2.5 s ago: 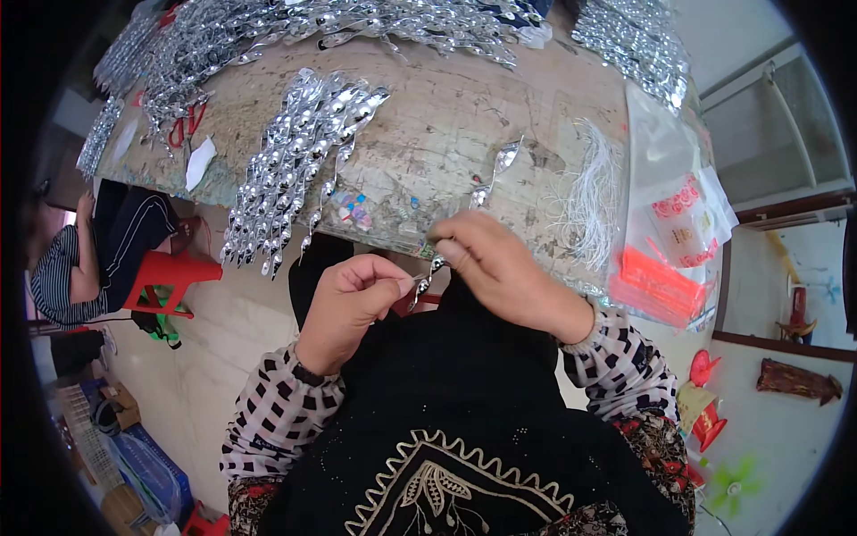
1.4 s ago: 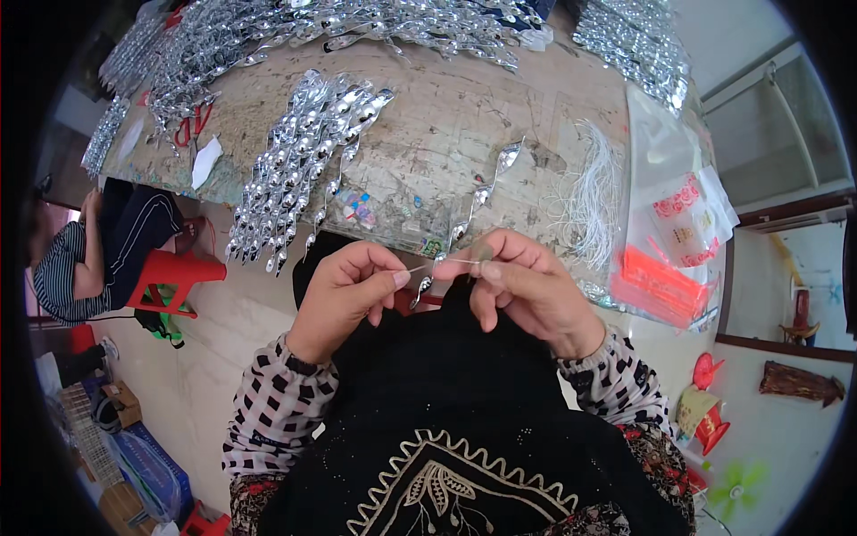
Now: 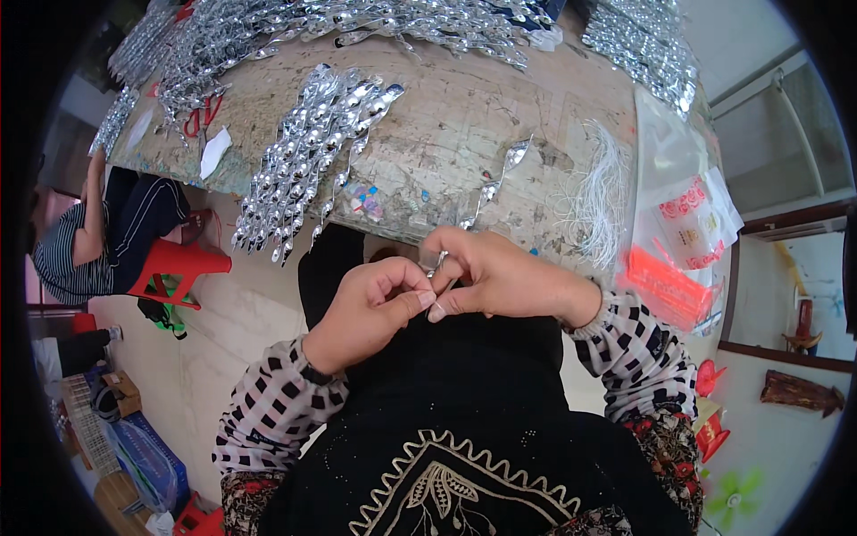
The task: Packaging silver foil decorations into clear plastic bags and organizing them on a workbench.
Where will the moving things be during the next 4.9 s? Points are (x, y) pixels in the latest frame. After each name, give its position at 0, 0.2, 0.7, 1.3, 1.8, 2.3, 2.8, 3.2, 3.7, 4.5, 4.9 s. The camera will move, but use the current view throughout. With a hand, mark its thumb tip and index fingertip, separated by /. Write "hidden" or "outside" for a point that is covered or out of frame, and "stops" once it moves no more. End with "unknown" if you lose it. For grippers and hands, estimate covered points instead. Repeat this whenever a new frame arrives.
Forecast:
twisted silver foil strip: hidden hidden (445, 275) (333, 205) (317, 84) hidden hidden hidden hidden hidden hidden
twisted silver foil strip: (482, 205) (482, 205) (482, 205) (482, 205) (482, 205) (482, 205) (482, 205) (507, 161) (485, 240) (464, 256) (483, 236)
white string: (435, 272) (429, 280) (519, 197) hidden hidden hidden hidden hidden hidden hidden hidden
left hand: (427, 295)/(428, 299) (423, 283)/(423, 284) (426, 296)/(425, 301) (335, 212)/(339, 201) (344, 104)/(340, 95) (347, 119)/(333, 103) (410, 149)/(404, 137) (506, 177)/(486, 164) (459, 255)/(458, 243) (464, 268)/(465, 275) (490, 263)/(484, 260)
right hand: (434, 305)/(430, 267) (429, 293)/(434, 248) (570, 147)/(592, 120) (517, 200)/(520, 183) (586, 203)/(583, 199) (544, 231)/(541, 226) (522, 240)/(521, 238) (525, 238)/(526, 235) (538, 225)/(537, 215) (576, 222)/(577, 214) (569, 225)/(569, 215)

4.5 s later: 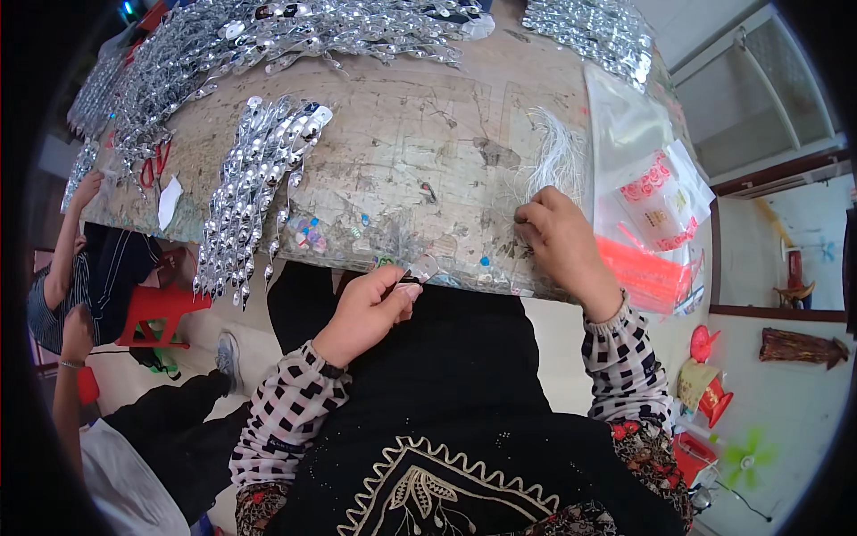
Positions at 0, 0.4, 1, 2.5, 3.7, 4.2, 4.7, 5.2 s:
twisted silver foil strip: (407, 280) (423, 258) (493, 209) (449, 233) (453, 222) (452, 230) (450, 239) (439, 252)
white string: hidden hidden (517, 225) (463, 242) (472, 225) (469, 228) (466, 223) (474, 229)
left hand: (415, 288)/(417, 294) (439, 280)/(435, 277) (507, 228)/(500, 226) (455, 255)/(440, 266) (441, 240)/(451, 231) unknown
right hand: (528, 223)/(528, 214) (523, 225)/(521, 215) (527, 231)/(529, 218) (473, 266)/(473, 254) (485, 243)/(487, 244) (480, 241)/(483, 239) (480, 243)/(493, 207) (475, 241)/(489, 208)

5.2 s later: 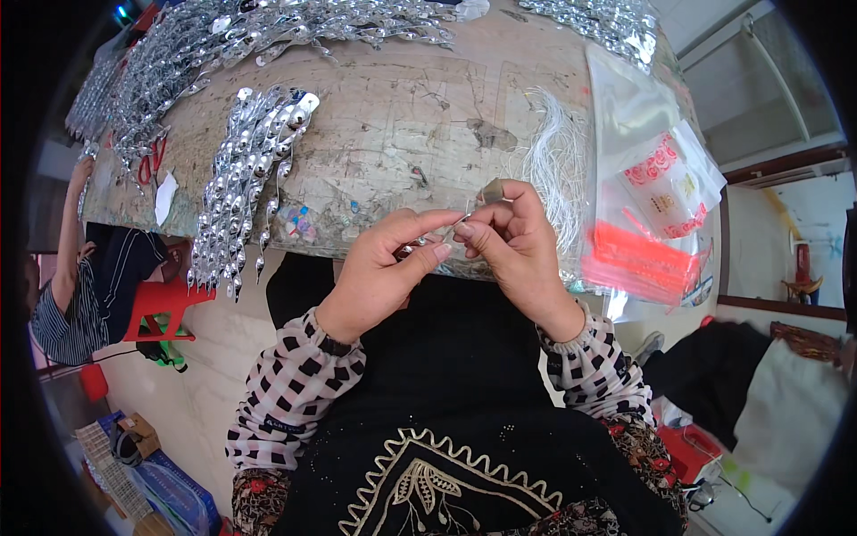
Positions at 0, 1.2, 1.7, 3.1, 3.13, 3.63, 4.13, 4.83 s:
twisted silver foil strip: (426, 239) (330, 267) (331, 264) (304, 278) (304, 278) (302, 282) (303, 282) (372, 299)
white string: (465, 214) (429, 205) (438, 216) hidden hidden hidden hidden (417, 250)
left hand: (444, 249)/(457, 217) (385, 264)/(416, 237) (384, 255)/(407, 226) (373, 238)/(385, 211) (374, 238)/(386, 212) (374, 244)/(387, 217) (375, 245)/(388, 218) (352, 300)/(361, 291)
right hand: (466, 226)/(481, 192) (447, 217)/(430, 199) (462, 212)/(465, 204) (489, 188)/(492, 180) (486, 190)/(490, 182) (474, 203)/(478, 197) (476, 203)/(472, 194) (460, 210)/(467, 209)

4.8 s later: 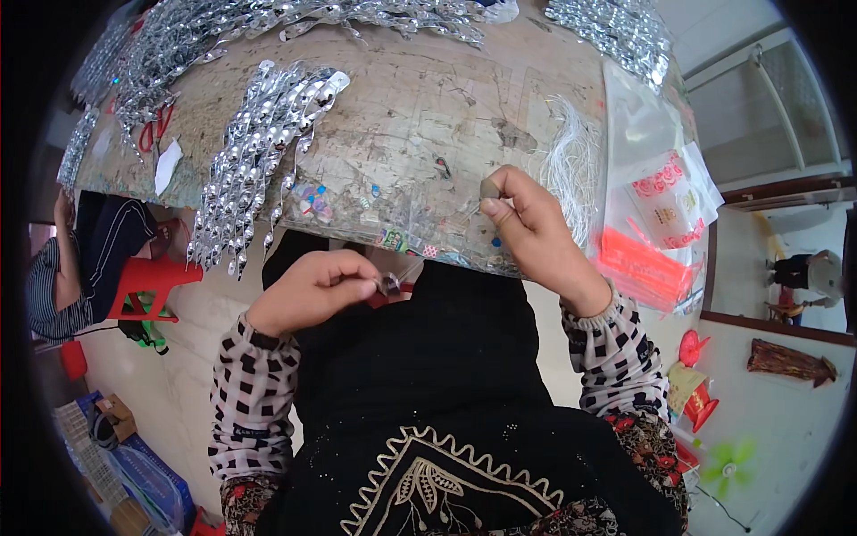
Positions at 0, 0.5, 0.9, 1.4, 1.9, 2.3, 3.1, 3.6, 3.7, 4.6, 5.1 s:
twisted silver foil strip: (387, 285) (398, 297) (411, 309) (409, 304) (407, 299) (406, 294) (411, 296) (412, 295) (414, 293) (415, 284) (416, 279)
white string: (442, 239) (450, 256) (451, 258) (450, 245) (460, 244) (464, 251) (459, 256) (462, 252) (459, 250) (463, 266) (494, 237)
left hand: (368, 285)/(376, 277) (429, 259)/(447, 273) (436, 263)/(443, 266) (438, 250)/(441, 251) (435, 246)/(437, 251) (439, 255)/(445, 257) (440, 261)/(446, 262) (443, 257)/(445, 258) (441, 257)/(443, 258) (445, 272)/(446, 270) (426, 249)/(427, 248)
right hand: (488, 202)/(494, 203) (471, 249)/(474, 240) (467, 253)/(473, 245) (478, 250)/(468, 232) (486, 232)/(481, 222) (483, 255)/(477, 243) (474, 263)/(476, 253) (487, 253)/(484, 241) (495, 242)/(487, 231) (482, 271)/(479, 256) (567, 231)/(546, 229)

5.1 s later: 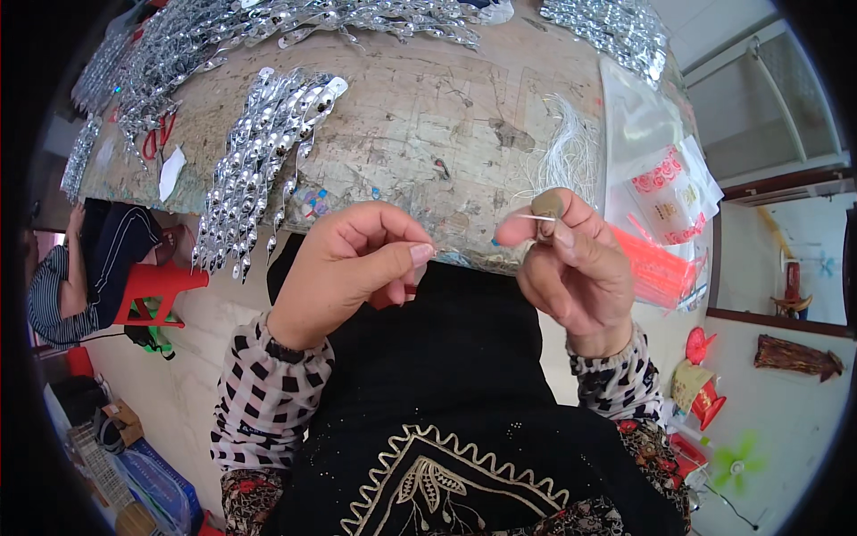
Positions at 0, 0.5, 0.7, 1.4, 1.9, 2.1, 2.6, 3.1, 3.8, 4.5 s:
twisted silver foil strip: (414, 277) (411, 277) (413, 280) hidden hidden hidden (422, 272) (264, 85) hidden hidden
white string: (489, 234) (430, 228) (427, 241) (436, 301) (438, 251) (483, 204) (501, 187) hidden hidden hidden
left hand: (422, 248)/(424, 248) (419, 243)/(421, 243) (419, 248)/(421, 250) (443, 284)/(438, 290) (430, 259)/(424, 264) (422, 262)/(417, 268) (407, 288)/(422, 291) (260, 110)/(253, 95) (231, 129)/(226, 122) (246, 123)/(266, 156)
right hand: (560, 227)/(539, 225) (460, 272)/(443, 257) (449, 283)/(435, 260) (457, 281)/(451, 250) (448, 254)/(460, 206) (541, 158)/(567, 127) (544, 146)/(561, 121) (449, 216)/(449, 198) (382, 207)/(385, 192) (246, 152)/(253, 148)

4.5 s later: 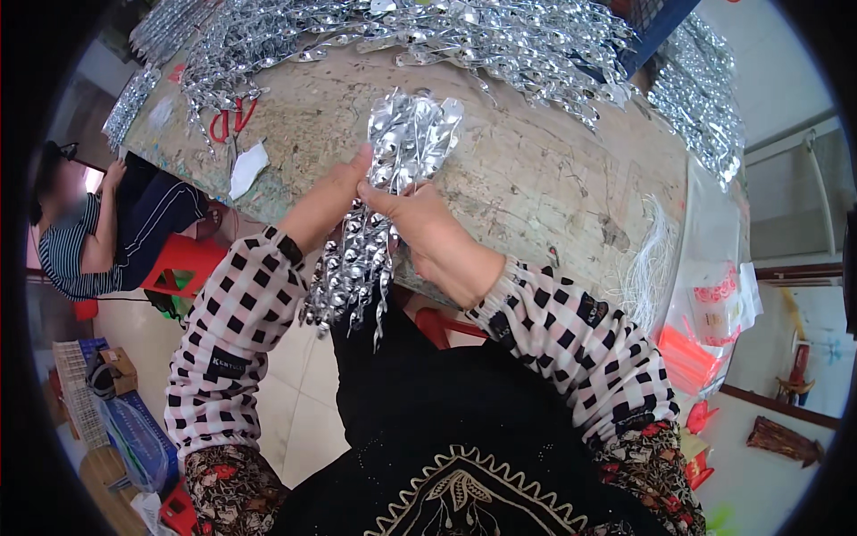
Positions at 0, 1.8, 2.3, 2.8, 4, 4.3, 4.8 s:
bunch of twisted silver foil strips: (382, 201) (510, 147) (519, 148) (526, 148) (482, 186) (470, 193) (485, 169)
left hand: (355, 152)/(362, 186) (468, 232)/(476, 203) (485, 255)/(474, 171) (455, 241)/(470, 177) (522, 297)/(522, 237) (530, 302)/(516, 237) (526, 273)/(500, 218)
right hand: (359, 192)/(362, 185) (488, 259)/(570, 177) (485, 264)/(567, 177) (488, 274)/(555, 169) (490, 285)/(544, 178) (483, 291)/(531, 182) (482, 288)/(525, 179)

